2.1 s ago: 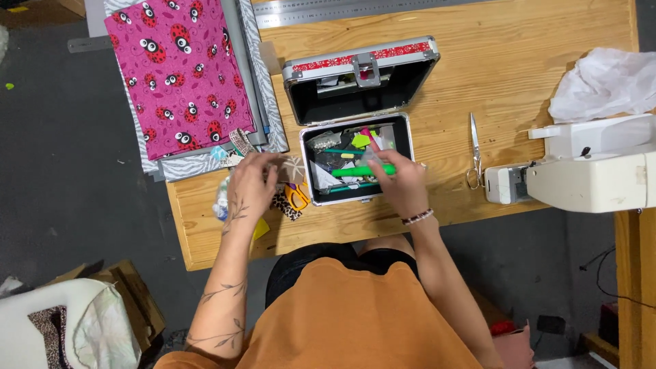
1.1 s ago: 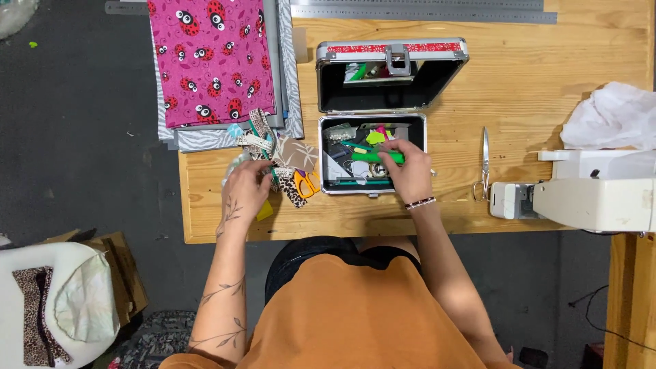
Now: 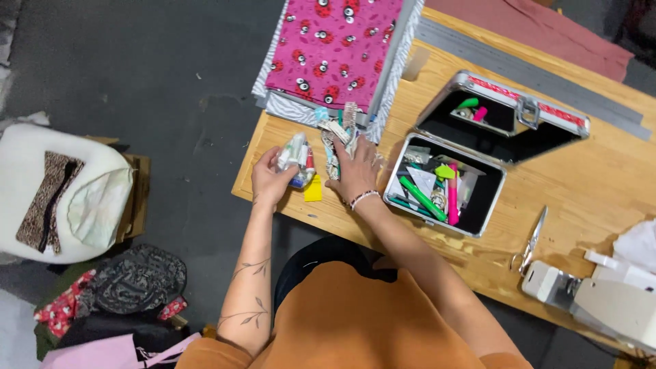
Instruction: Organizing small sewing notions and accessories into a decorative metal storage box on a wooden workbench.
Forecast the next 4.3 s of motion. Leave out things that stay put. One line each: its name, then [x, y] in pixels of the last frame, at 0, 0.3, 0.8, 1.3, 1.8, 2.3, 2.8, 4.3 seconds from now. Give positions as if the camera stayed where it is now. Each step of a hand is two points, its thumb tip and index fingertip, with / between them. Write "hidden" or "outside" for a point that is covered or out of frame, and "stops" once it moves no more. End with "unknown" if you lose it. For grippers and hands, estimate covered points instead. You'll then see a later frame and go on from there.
clear bag of thread spools: [296, 161] [276, 179] [282, 178] [325, 173] [380, 189] [445, 186] [427, 183] [427, 183]
bundle of measuring tape, fabric scraps and orange scissors: [341, 141] [337, 137] [331, 146] [430, 156] [421, 174] [431, 195] stops
small yellow needle packet: [313, 189] [313, 189] [313, 189] [313, 189] [313, 189] [313, 189] hidden [459, 192]
left hand: [298, 168]/[281, 148] [278, 184]/[263, 175] [281, 186]/[271, 173] [323, 181]/[318, 164] [373, 198]/[371, 173] [431, 197]/[446, 176] [336, 182]/[339, 168] [417, 205]/[417, 191]
right hand: [325, 185]/[335, 140] [329, 173]/[329, 134] [334, 167]/[332, 145] [442, 184]/[437, 165] [430, 197]/[430, 176] [462, 193]/[456, 185] [462, 189]/[455, 187] [477, 207]/[486, 210]

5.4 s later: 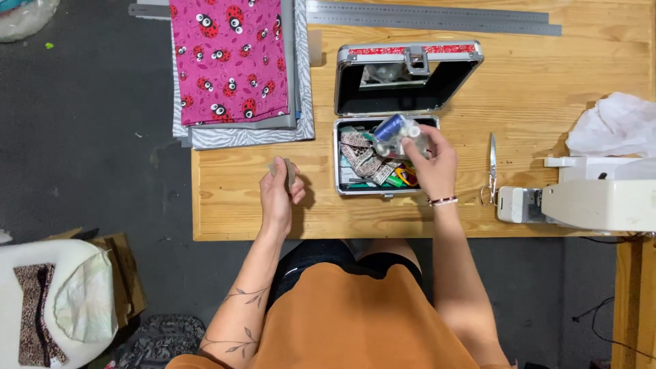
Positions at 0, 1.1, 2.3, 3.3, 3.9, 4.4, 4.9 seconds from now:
clear bag of thread spools: [400, 137] [366, 160] [363, 157] [346, 150] [371, 166] [367, 156] [362, 146]
bundle of measuring tape, fabric scraps and orange scissors: [369, 162] [397, 153] [385, 146] [387, 125] stops
small yellow needle packet: [285, 171] hidden hidden hidden [345, 128] [380, 165] [379, 168]
left hand: [276, 157]/[297, 171] [320, 119]/[327, 154] [340, 152]/[339, 180] [393, 147]/[380, 146] [366, 137]/[370, 133] [388, 172]/[384, 158] [390, 173]/[375, 161]
right hand: [402, 143]/[412, 127] [413, 153]/[416, 144] [374, 147]/[384, 141] [364, 197]/[363, 184] [375, 144]/[393, 136] [403, 173]/[393, 163] [385, 151]/[381, 146]

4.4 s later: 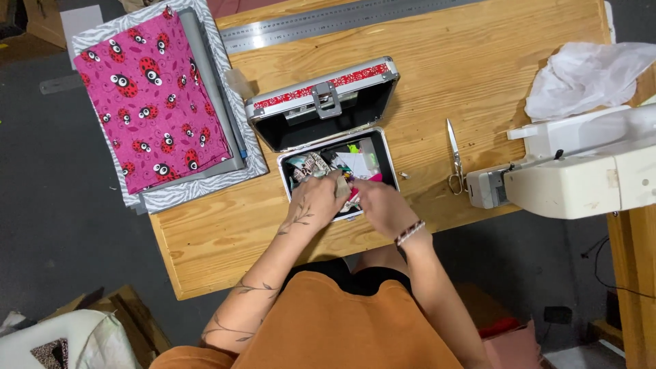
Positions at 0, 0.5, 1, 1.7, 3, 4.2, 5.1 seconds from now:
clear bag of thread spools: [319, 190] [312, 181] [311, 184] [307, 187] [317, 201] [393, 147] [313, 208]
bundle of measuring tape, fabric scraps and orange scissors: [315, 167] [315, 167] [315, 167] [315, 167] [315, 167] [352, 173] [342, 191]
small yellow needle packet: [341, 187] [340, 193] [340, 196] [335, 195] [252, 180] [248, 183] [255, 185]
left hand: [348, 198]/[342, 182] [347, 202]/[331, 190] [346, 208]/[331, 181] [344, 205]/[332, 180] [263, 160]/[267, 185] [276, 171]/[269, 193] [277, 173]/[289, 173]
right hand: [361, 197]/[351, 186] [347, 165]/[342, 160] [390, 158]/[397, 152] [354, 153]/[355, 156] [352, 183]/[355, 156] [388, 177]/[393, 122] [339, 160]/[330, 142]

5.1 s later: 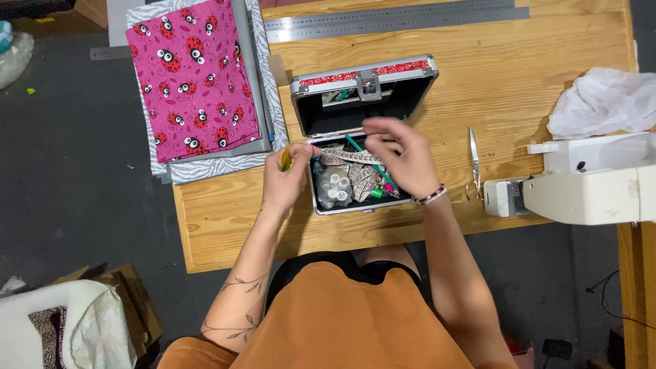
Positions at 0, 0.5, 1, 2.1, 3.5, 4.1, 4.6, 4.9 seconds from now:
small yellow needle packet: [286, 158] [281, 174] [354, 200] [356, 197] [346, 210] [343, 211] [341, 209] [317, 204]
left hand: [308, 148]/[319, 150] [313, 160]/[324, 162] [367, 203]/[369, 191] [363, 200]/[368, 191] [368, 215]/[356, 213] [364, 210]/[358, 208] [363, 210]/[358, 209] [328, 212]/[320, 211]
right hand: [369, 143]/[362, 125] [373, 128]/[359, 136] [369, 216]/[363, 217] [369, 212]/[376, 214] [423, 206]/[425, 204] [416, 206]/[417, 207] [418, 210]/[417, 206] [411, 210]/[441, 184]

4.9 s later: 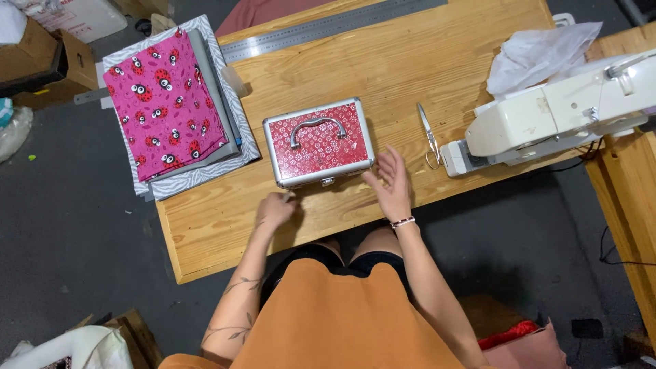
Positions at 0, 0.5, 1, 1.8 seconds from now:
red patterned metal storage box: [318, 142] [318, 122] outside outside
small yellow needle packet: [288, 196] [263, 167] outside outside
left hand: [299, 200]/[293, 203] [294, 153]/[285, 170] outside outside
right hand: [364, 175]/[387, 147] [350, 153]/[353, 118] outside outside

